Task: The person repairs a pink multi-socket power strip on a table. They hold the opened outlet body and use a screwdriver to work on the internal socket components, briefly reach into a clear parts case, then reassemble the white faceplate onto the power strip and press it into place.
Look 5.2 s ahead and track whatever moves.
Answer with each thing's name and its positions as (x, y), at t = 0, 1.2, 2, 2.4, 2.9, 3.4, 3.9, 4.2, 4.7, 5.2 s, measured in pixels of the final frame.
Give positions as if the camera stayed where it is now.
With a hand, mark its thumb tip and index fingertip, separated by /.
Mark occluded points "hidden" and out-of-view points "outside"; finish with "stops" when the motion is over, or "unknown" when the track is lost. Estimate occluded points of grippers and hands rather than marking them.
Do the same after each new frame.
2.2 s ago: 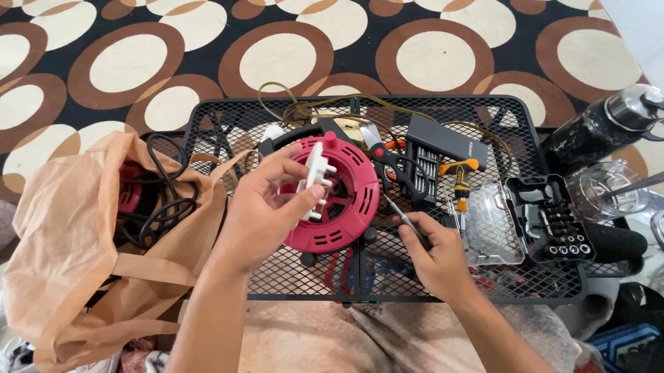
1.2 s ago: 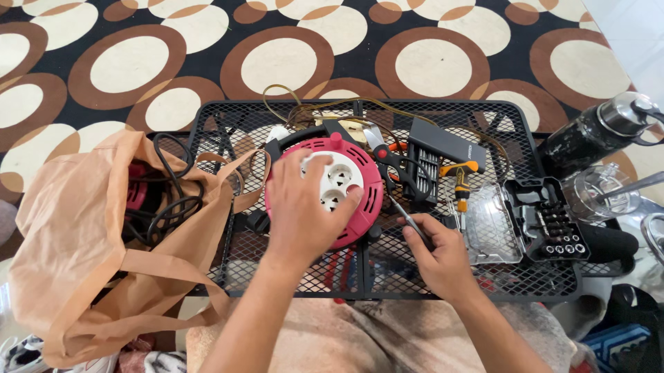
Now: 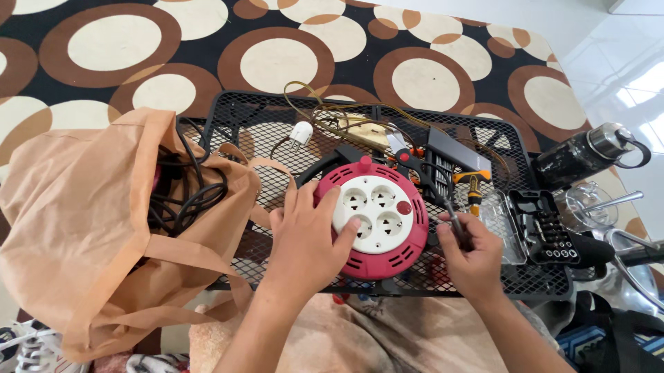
slim silver screwdriver: (455, 221) (385, 241) (388, 235) (389, 241) (381, 243) (381, 233) (401, 205) (405, 198) (386, 195) (383, 199)
left hand: (358, 223)/(339, 189) (349, 245)/(348, 228) (355, 238)/(352, 224) (360, 238)/(352, 225) (351, 247)/(350, 180) (358, 248)/(358, 178) (367, 239)/(348, 178) (356, 215)/(349, 171) (345, 219)/(352, 200) (344, 220)/(348, 207)
right hand: (440, 224)/(442, 218) (392, 255)/(388, 236) (394, 249)/(391, 231) (396, 255)/(393, 239) (390, 249)/(387, 237) (388, 242)/(389, 229) (390, 235)/(391, 197) (390, 220)/(388, 184) (378, 218)/(384, 204) (377, 217)/(381, 202)

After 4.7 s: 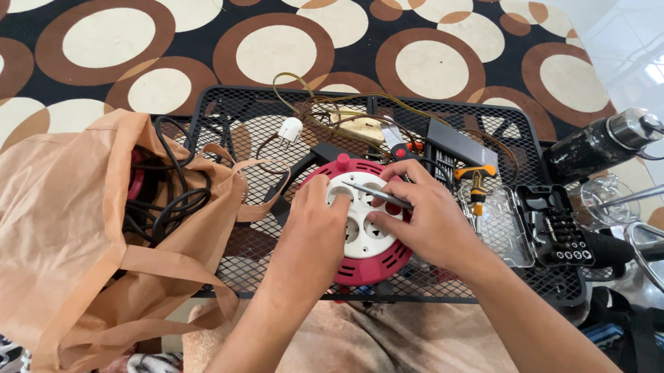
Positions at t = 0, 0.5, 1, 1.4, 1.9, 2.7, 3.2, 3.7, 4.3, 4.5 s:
white socket faceplate: (359, 213) (359, 214) (359, 213) (356, 208) (352, 214) (341, 189) (328, 183) (353, 208) stops
slim silver screwdriver: (381, 195) (377, 199) (378, 199) (371, 196) (371, 196) (388, 159) (383, 149) (391, 193) (389, 198) (390, 200)
left hand: (336, 221)/(344, 201) (337, 222)/(341, 209) (343, 221)/(342, 206) (328, 215)/(332, 208) (333, 221)/(336, 206) (323, 188)/(319, 188) (316, 188)/(321, 190) (339, 214)/(331, 202) (338, 216)/(332, 203) (344, 219)/(337, 204)
right hand: (372, 220)/(379, 204) (371, 219)/(376, 202) (372, 218)/(374, 198) (367, 215)/(368, 196) (370, 217)/(373, 196) (382, 172)/(369, 161) (380, 162)/(366, 150) (377, 218)/(375, 184) (375, 218)/(374, 187) (378, 223)/(377, 191)

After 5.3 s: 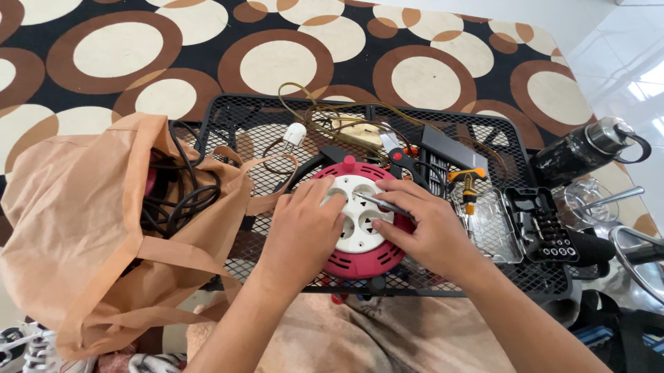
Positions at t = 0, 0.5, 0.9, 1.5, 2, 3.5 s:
slim silver screwdriver: (385, 205) (378, 212) (378, 216) (385, 214) (435, 224) (415, 255)
left hand: (342, 217)/(340, 203) (338, 213)/(340, 198) (339, 214)/(342, 197) (334, 215)/(343, 198) (341, 215)/(343, 197) (376, 233)/(333, 173)
right hand: (375, 226)/(378, 199) (373, 235)/(371, 204) (374, 240)/(375, 210) (378, 234)/(375, 206) (438, 231)/(436, 215) (457, 262)/(457, 249)

